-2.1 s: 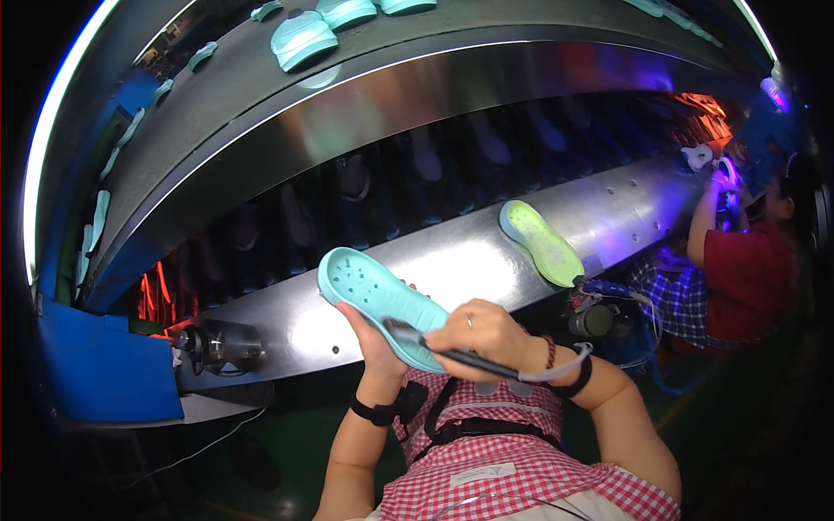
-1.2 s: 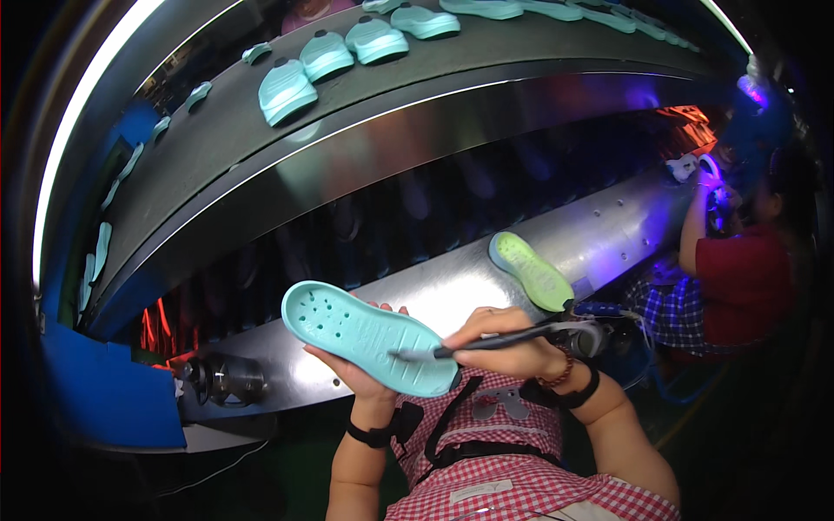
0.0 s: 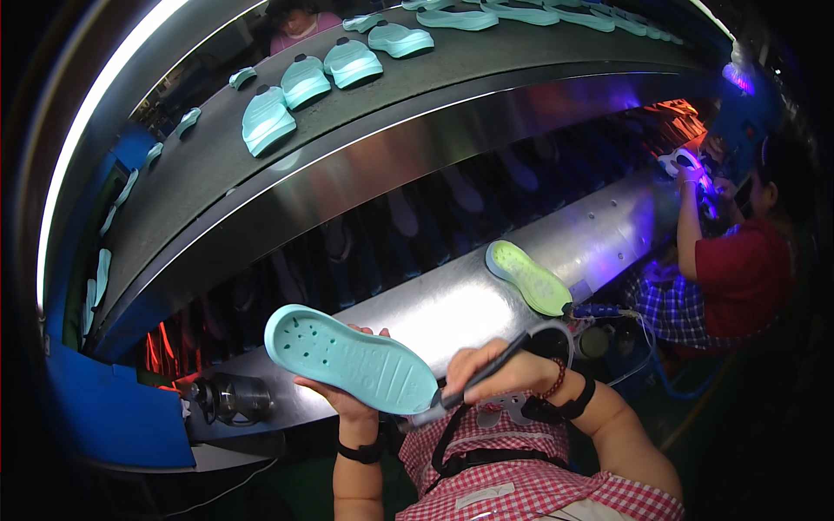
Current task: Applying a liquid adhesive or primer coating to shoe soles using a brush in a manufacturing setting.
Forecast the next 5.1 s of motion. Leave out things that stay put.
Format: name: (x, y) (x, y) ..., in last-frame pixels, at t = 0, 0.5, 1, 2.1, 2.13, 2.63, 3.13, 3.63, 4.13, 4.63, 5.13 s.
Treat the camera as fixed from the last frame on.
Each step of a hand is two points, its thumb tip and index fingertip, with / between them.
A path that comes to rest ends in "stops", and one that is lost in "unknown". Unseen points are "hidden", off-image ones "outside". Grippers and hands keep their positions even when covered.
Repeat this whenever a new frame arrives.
turquoise shoe sole: (349, 361) (385, 311) (390, 310) (378, 291) (377, 292) (369, 277) (379, 286) (386, 277) (438, 343) (426, 350) (426, 336)
black glue brush with tube: (472, 379) (454, 354) (459, 359) (462, 383) (460, 380) (455, 365) (459, 352) (473, 373) (501, 382) (516, 362) (461, 335)
left hand: (288, 382)/(332, 324) (354, 355)/(385, 316) (359, 352)/(387, 318) (339, 339)/(353, 297) (338, 339)/(353, 298) (335, 333)/(343, 291) (343, 336)/(352, 293) (331, 321)/(356, 282) (392, 343)/(418, 329) (392, 348)/(413, 335) (385, 346)/(411, 324)
right hand: (469, 401)/(453, 393) (462, 353)/(449, 347) (456, 365)/(448, 356) (455, 395)/(442, 381) (456, 388)/(444, 372) (445, 377)/(430, 360) (449, 376)/(435, 363) (465, 405)/(448, 393) (497, 392)/(472, 396) (515, 363)/(493, 367) (469, 346)/(453, 337)

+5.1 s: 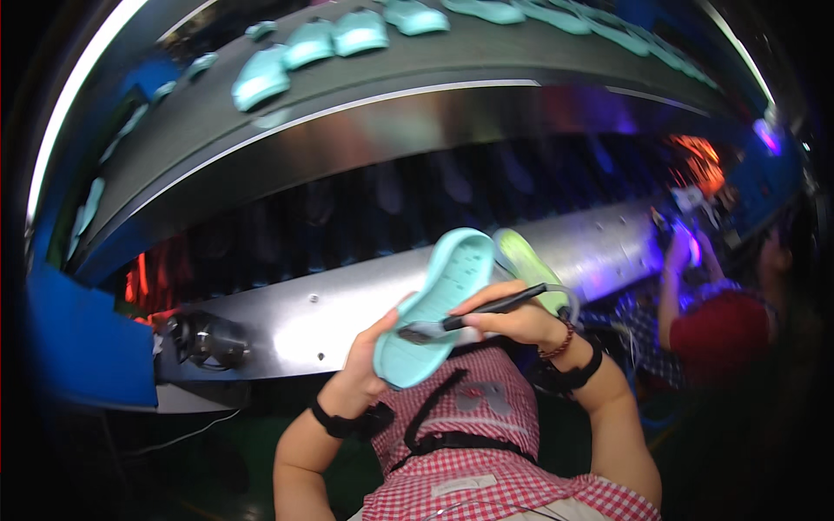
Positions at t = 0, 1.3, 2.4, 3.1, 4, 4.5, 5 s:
turquoise shoe sole: (434, 307) (98, 202) stops
turquoise shoe sole: (261, 79) (261, 79) (300, 299) (421, 327) (402, 336) (349, 328) (336, 310)
black glue brush with tube: (474, 313) (527, 296) (526, 306) (456, 284) (467, 343) (467, 370) (466, 341)
left hand: (397, 309)/(424, 292) (111, 153)/(134, 137) (269, 326)/(318, 286) (368, 312)/(426, 295) (340, 327)/(393, 300) (288, 344)/(337, 285) (272, 339)/(327, 269)
right hand: (480, 325)/(466, 313) (541, 294)/(530, 284) (525, 313)/(522, 297) (452, 288)/(445, 276) (448, 359)/(435, 345) (456, 382)/(442, 368) (458, 359)/(446, 344)

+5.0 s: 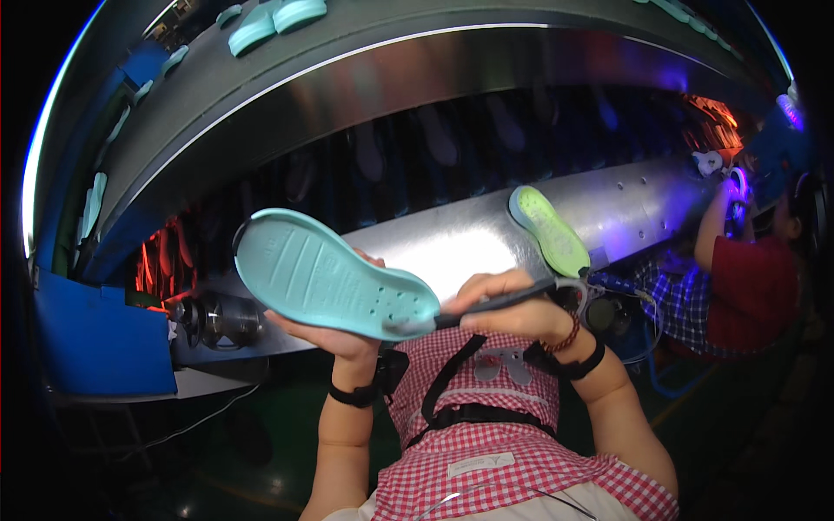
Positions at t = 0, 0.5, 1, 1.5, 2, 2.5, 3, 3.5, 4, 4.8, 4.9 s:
turquoise shoe sole: (331, 280) (368, 235) (443, 245) (450, 294) (429, 293) (416, 289) (406, 297) (414, 299) (414, 284) (382, 281) (383, 274)
black glue brush with tube: (474, 307) (458, 305) (500, 315) (521, 322) (509, 303) (512, 282) (475, 299) (483, 296) (486, 262) (491, 310) (490, 302)
left hand: (266, 316)/(320, 238) (328, 300)/(377, 255) (374, 269)/(422, 258) (403, 292)/(433, 293) (352, 303)/(401, 294) (335, 303)/(381, 293) (338, 271)/(408, 251) (347, 273)/(420, 257) (336, 268)/(411, 234) (306, 286)/(365, 231) (305, 285)/(366, 229)
right hand: (467, 329)/(453, 312) (458, 315)/(446, 301) (483, 343)/(464, 325) (516, 337)/(496, 331) (517, 321)/(497, 311) (508, 314)/(487, 299) (471, 319)/(456, 298) (478, 308)/(467, 291) (473, 274)/(465, 259) (471, 332)/(460, 317) (471, 322)/(460, 304)

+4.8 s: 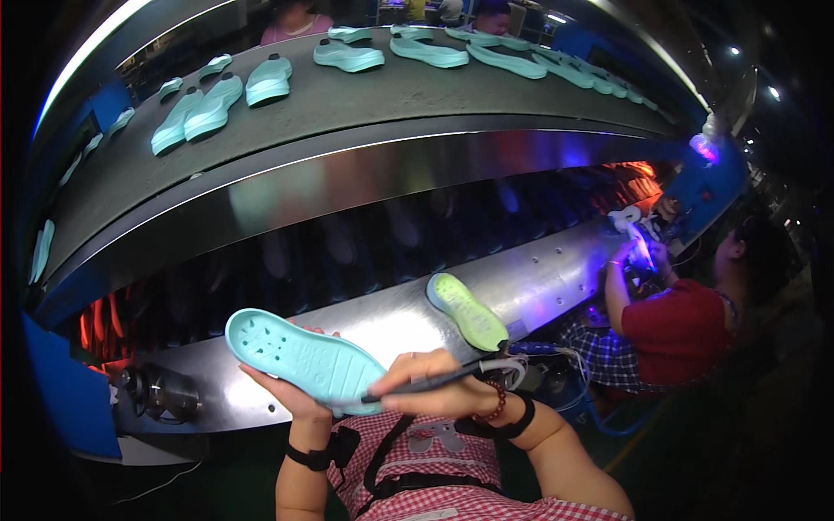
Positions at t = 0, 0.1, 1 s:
turquoise shoe sole: (308, 362) (308, 357) (298, 342)
black glue brush with tube: (404, 387) (403, 380) (432, 357)
left hand: (241, 364)/(290, 317) (240, 363)/(291, 315) (226, 347)/(276, 296)
right hand: (388, 407)/(377, 394) (388, 397)/(376, 383) (402, 385)/(389, 373)

